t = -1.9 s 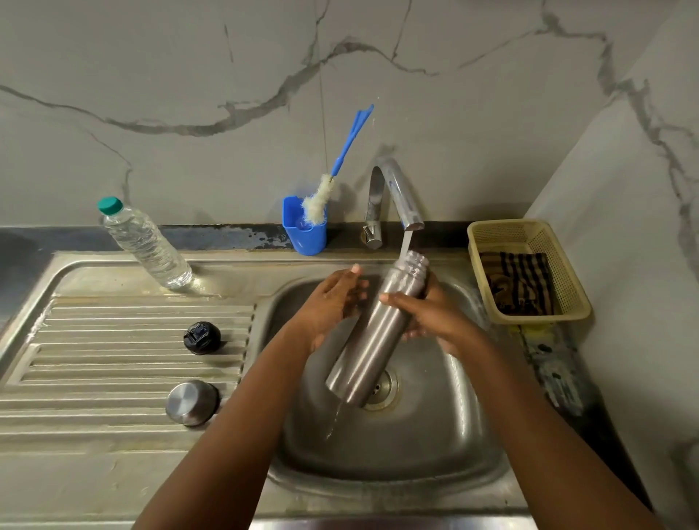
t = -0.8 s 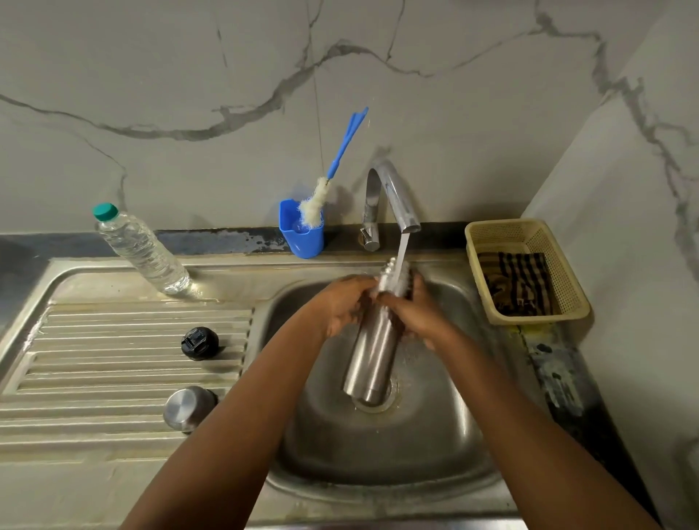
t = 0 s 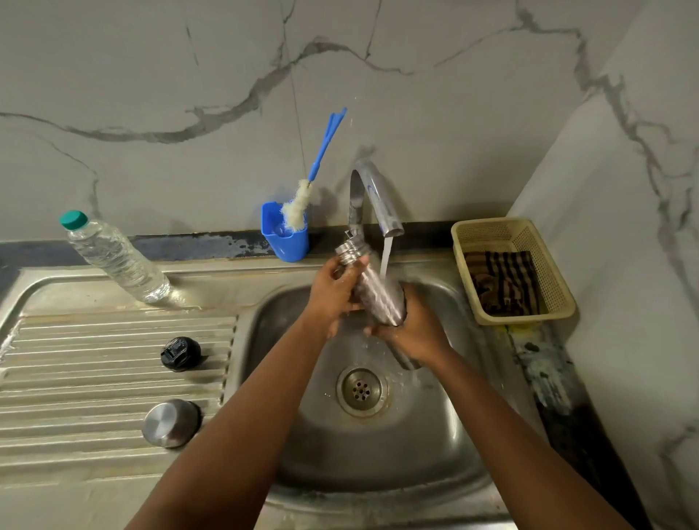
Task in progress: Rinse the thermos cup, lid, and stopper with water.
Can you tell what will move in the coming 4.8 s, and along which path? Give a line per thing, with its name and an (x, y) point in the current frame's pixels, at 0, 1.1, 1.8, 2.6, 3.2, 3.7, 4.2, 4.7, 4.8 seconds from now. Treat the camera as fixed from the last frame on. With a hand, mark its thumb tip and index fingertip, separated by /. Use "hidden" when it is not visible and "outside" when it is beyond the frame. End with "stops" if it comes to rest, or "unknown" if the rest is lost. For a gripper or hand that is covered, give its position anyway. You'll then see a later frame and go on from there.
stainless steel thermos body: (379, 298) (386, 319) (383, 323) (354, 359) (363, 379) (365, 363) (369, 346) (376, 315) (376, 307)
left hand: (368, 261)/(359, 256) (370, 284)/(373, 298) (387, 317)/(373, 284) (355, 335)/(353, 334) (357, 346)/(362, 374) (334, 348)/(352, 375) (321, 356)/(332, 360) (310, 352)/(319, 353) (311, 351)/(320, 350)
right hand: (361, 331)/(388, 289) (396, 349)/(412, 305) (366, 327)/(384, 281) (368, 320)/(395, 310) (383, 349)/(368, 374) (380, 338)/(363, 364) (349, 330)/(388, 281) (355, 302)/(389, 251) (357, 300)/(395, 253)

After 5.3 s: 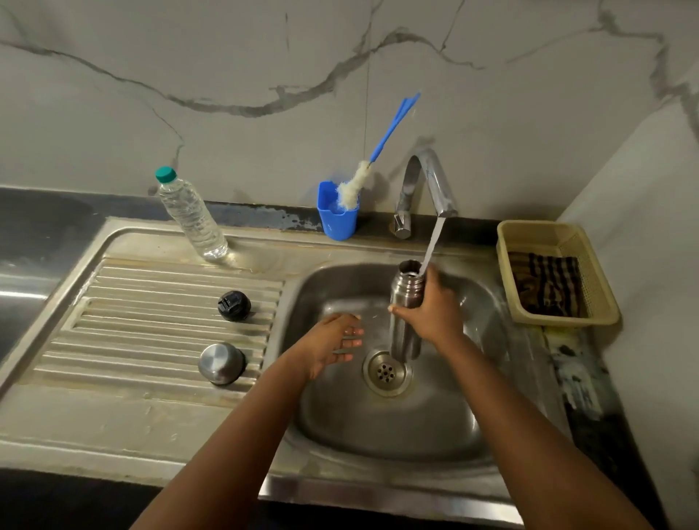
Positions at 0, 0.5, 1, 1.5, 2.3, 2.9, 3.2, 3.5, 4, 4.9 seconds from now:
stainless steel thermos body: (406, 309) (411, 296) (392, 330) (378, 368) (406, 368) (312, 318) (181, 279) (108, 292) (122, 329) (138, 283)
left hand: (356, 319)/(361, 321) (363, 310)/(366, 312) (387, 313)/(385, 311) (392, 342)/(386, 348) (387, 329)/(389, 354) (332, 336)/(307, 294) (212, 308)/(172, 263) (136, 314)/(101, 279) (71, 286)/(114, 310) (153, 328)/(131, 287)
right hand: (389, 309)/(423, 265) (394, 293)/(434, 252) (405, 302)/(440, 273) (401, 336)/(400, 351) (422, 340)/(395, 365) (300, 301)/(338, 247) (176, 297)/(188, 242) (112, 303)/(121, 258) (148, 321)/(108, 271) (132, 330)/(150, 286)

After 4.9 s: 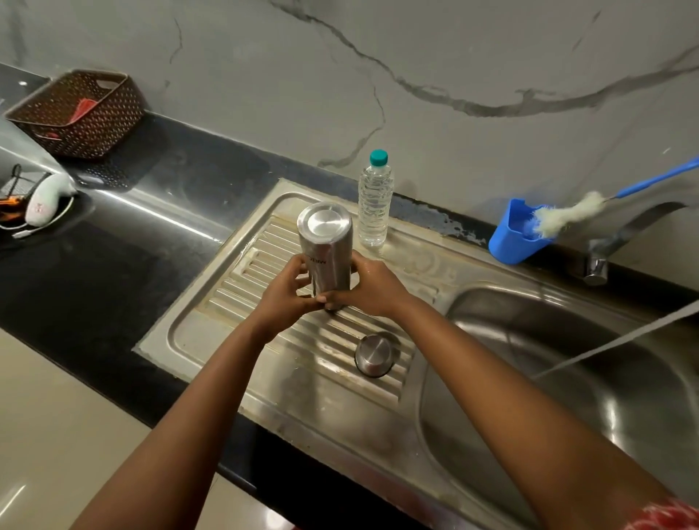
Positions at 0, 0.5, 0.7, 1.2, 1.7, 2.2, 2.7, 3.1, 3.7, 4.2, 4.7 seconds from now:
black thermos stopper: (391, 304) (391, 304) (391, 304) (407, 297) (563, 327) (610, 337) (604, 334) (624, 338) (630, 346) (605, 342) (611, 338)
left hand: (331, 302)/(320, 256) (334, 329)/(307, 316) (357, 331)/(352, 322) (406, 313)/(403, 284) (531, 336)/(545, 319) (639, 362)/(635, 329) (587, 326)/(610, 337) (621, 315)/(634, 340) (657, 327)/(639, 331) (593, 333)/(611, 323) (611, 315)/(623, 339)
right hand: (318, 299)/(332, 259) (375, 295)/(377, 262) (401, 309)/(395, 278) (403, 312)/(408, 286) (554, 331)/(569, 314) (649, 325)/(599, 340) (603, 337)/(616, 316) (636, 332)/(637, 318) (635, 361)/(639, 341) (608, 347)/(622, 329) (645, 335)/(627, 327)

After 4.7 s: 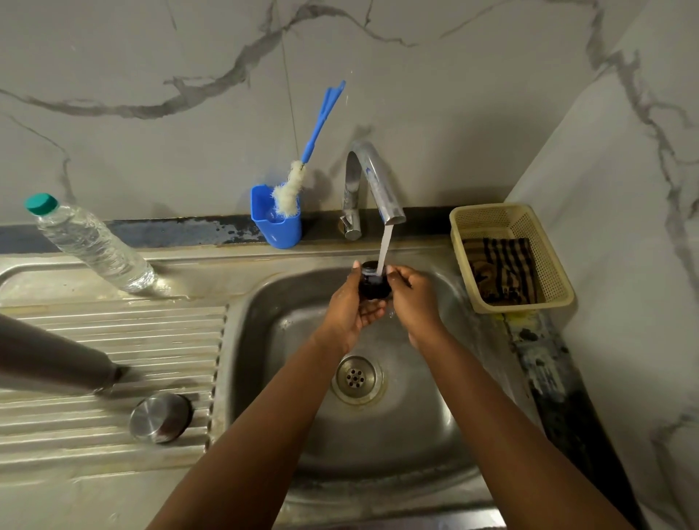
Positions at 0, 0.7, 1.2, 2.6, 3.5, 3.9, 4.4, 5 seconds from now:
black thermos stopper: (374, 282) (363, 280) (383, 273) (356, 348) (175, 337) stops
steel thermos lid cup: (159, 419) (159, 419) (159, 419) (159, 419) (159, 419) (159, 419) (176, 412) (336, 319)
left hand: (361, 264)/(382, 279) (339, 269)/(379, 285) (362, 269)/(386, 283) (308, 335)/(310, 335) (136, 370)/(141, 347) (129, 392)/(133, 371) (156, 402)/(162, 389) (332, 305)/(334, 292)
right hand: (392, 269)/(381, 267) (364, 283)/(369, 264) (371, 283)/(382, 257) (345, 366)/(352, 343) (174, 363)/(175, 326) (201, 362)/(197, 333) (170, 439)/(178, 395) (337, 339)/(348, 308)

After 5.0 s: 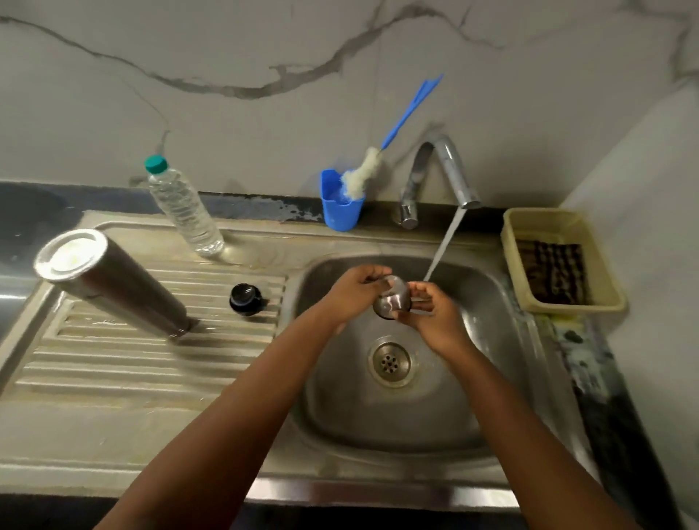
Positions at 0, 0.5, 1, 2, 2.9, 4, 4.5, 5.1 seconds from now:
steel thermos lid cup: (391, 297) (438, 282) (439, 274) (424, 258) (423, 265) (439, 260) (428, 264) (438, 266)
left hand: (390, 283)/(391, 273) (454, 278)/(446, 262) (427, 245)/(440, 273) (411, 239)/(439, 262) (410, 260)/(442, 283) (424, 256)/(431, 247) (417, 260)/(419, 258) (411, 270)/(421, 260)
right hand: (391, 316)/(403, 288) (443, 295)/(442, 266) (439, 275)/(445, 254) (427, 268)/(428, 243) (425, 270)/(432, 259) (449, 257)/(444, 256) (433, 255)/(430, 260) (426, 285)/(450, 248)

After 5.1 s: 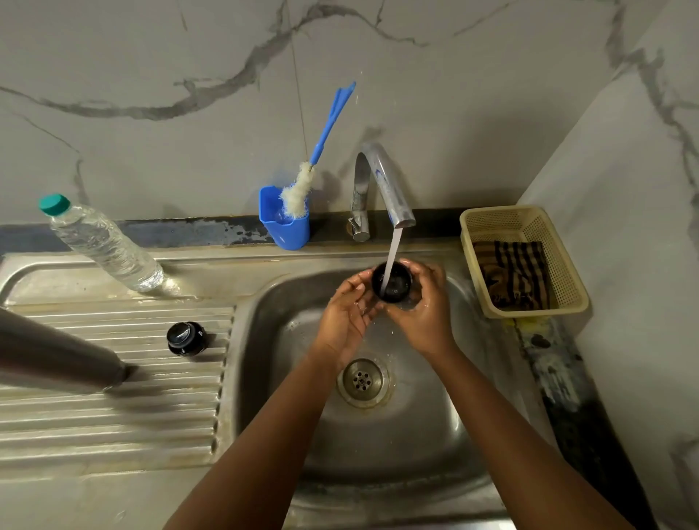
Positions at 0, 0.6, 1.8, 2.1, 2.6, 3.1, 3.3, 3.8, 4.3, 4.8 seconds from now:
steel thermos lid cup: (392, 282) (372, 310) (346, 322) (343, 327) (342, 352) (374, 374) (381, 352) (321, 389) (163, 407) (154, 417)
left hand: (363, 289)/(374, 277) (373, 316)/(366, 295) (354, 336)/(342, 306) (351, 342)/(339, 312) (363, 366)/(333, 321) (341, 377)/(334, 362) (336, 384)/(332, 369) (282, 404)/(287, 377) (137, 439)/(141, 407) (145, 426)/(144, 406)
right hand: (381, 304)/(402, 262) (379, 304)/(370, 310) (357, 228)/(354, 229) (359, 229)/(355, 234) (360, 377)/(332, 334) (370, 399)/(372, 356) (375, 379)/(387, 333) (315, 409)/(325, 359) (167, 432)/(163, 374) (177, 426)/(180, 384)

